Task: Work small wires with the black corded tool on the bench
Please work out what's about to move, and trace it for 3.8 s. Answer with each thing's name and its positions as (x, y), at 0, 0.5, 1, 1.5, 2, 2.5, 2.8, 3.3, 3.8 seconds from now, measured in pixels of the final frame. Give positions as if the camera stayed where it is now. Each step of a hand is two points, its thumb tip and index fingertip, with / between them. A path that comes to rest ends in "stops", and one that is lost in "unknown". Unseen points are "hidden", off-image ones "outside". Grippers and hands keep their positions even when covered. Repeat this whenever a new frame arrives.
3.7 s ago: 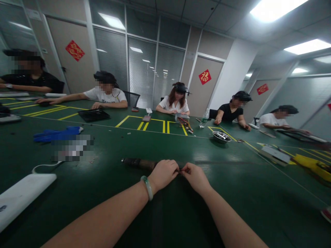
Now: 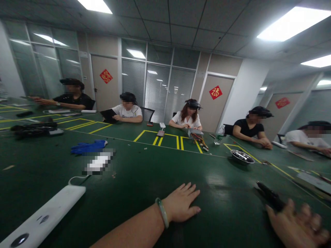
black corded electric screwdriver: hidden hidden (263, 199) (172, 189) (161, 191) stops
small metal piece: hidden hidden hidden hidden hidden (210, 180) (197, 193) stops
left hand: (201, 211)/(202, 191) (202, 212)/(203, 191) (203, 215)/(204, 187) (203, 199)/(208, 182) (195, 196)/(195, 187) (192, 194)/(193, 192) (192, 194)/(193, 192) (192, 195)/(193, 194) (193, 195)/(192, 195)

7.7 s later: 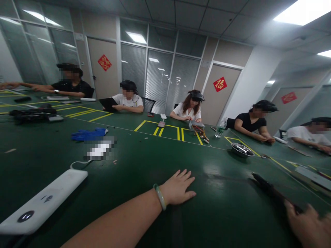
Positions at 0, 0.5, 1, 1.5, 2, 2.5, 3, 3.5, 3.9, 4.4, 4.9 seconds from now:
black corded electric screwdriver: hidden hidden (242, 184) (166, 175) stops
small metal piece: hidden hidden hidden hidden (204, 194) (201, 181) (200, 182) (198, 183) stops

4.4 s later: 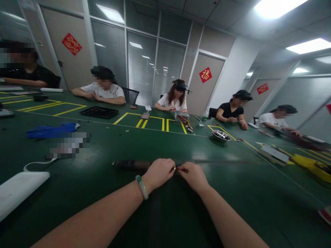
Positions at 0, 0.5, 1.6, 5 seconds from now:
black corded electric screwdriver: (144, 166) (144, 165) (144, 166) (255, 176)
left hand: (174, 170)/(173, 170) (174, 171)/(174, 170) (175, 171)/(177, 166) (175, 187)/(181, 165)
right hand: (180, 171)/(178, 171) (180, 170)/(178, 171) (179, 168)/(174, 167) (272, 189)/(277, 182)

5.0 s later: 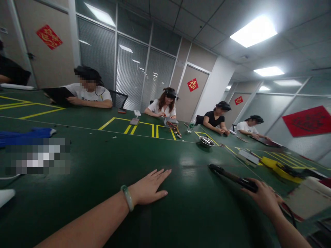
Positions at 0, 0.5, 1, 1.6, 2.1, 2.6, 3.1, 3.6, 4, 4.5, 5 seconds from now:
black corded electric screwdriver: (234, 178) (161, 167) (138, 171) (141, 173) (144, 171) stops
small metal piece: hidden hidden hidden (181, 164) (170, 175) (169, 175) (168, 175) (169, 175) (168, 175) (168, 175) hidden
left hand: (166, 193)/(171, 171) (169, 189)/(174, 165) (162, 177)/(168, 165) (164, 180)/(167, 174) (165, 179)/(166, 177) stops
right hand: (247, 188)/(250, 181) (173, 177)/(177, 165) (175, 182)/(175, 177) (184, 168)/(183, 169) (173, 178)/(173, 179) stops

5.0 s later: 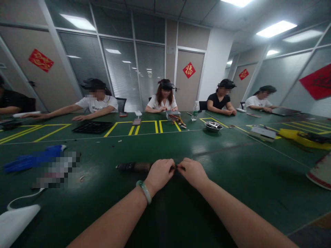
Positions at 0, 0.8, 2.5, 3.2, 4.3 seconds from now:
black corded electric screwdriver: (145, 167) (143, 168) (226, 157) (227, 154) (140, 178)
left hand: (173, 170)/(174, 169) (173, 170)/(175, 164) (178, 192)/(186, 174) unknown
right hand: (180, 168)/(179, 169) (179, 167)/(177, 166) (160, 186)/(153, 175) (239, 159)/(241, 155) (186, 177)/(188, 176)

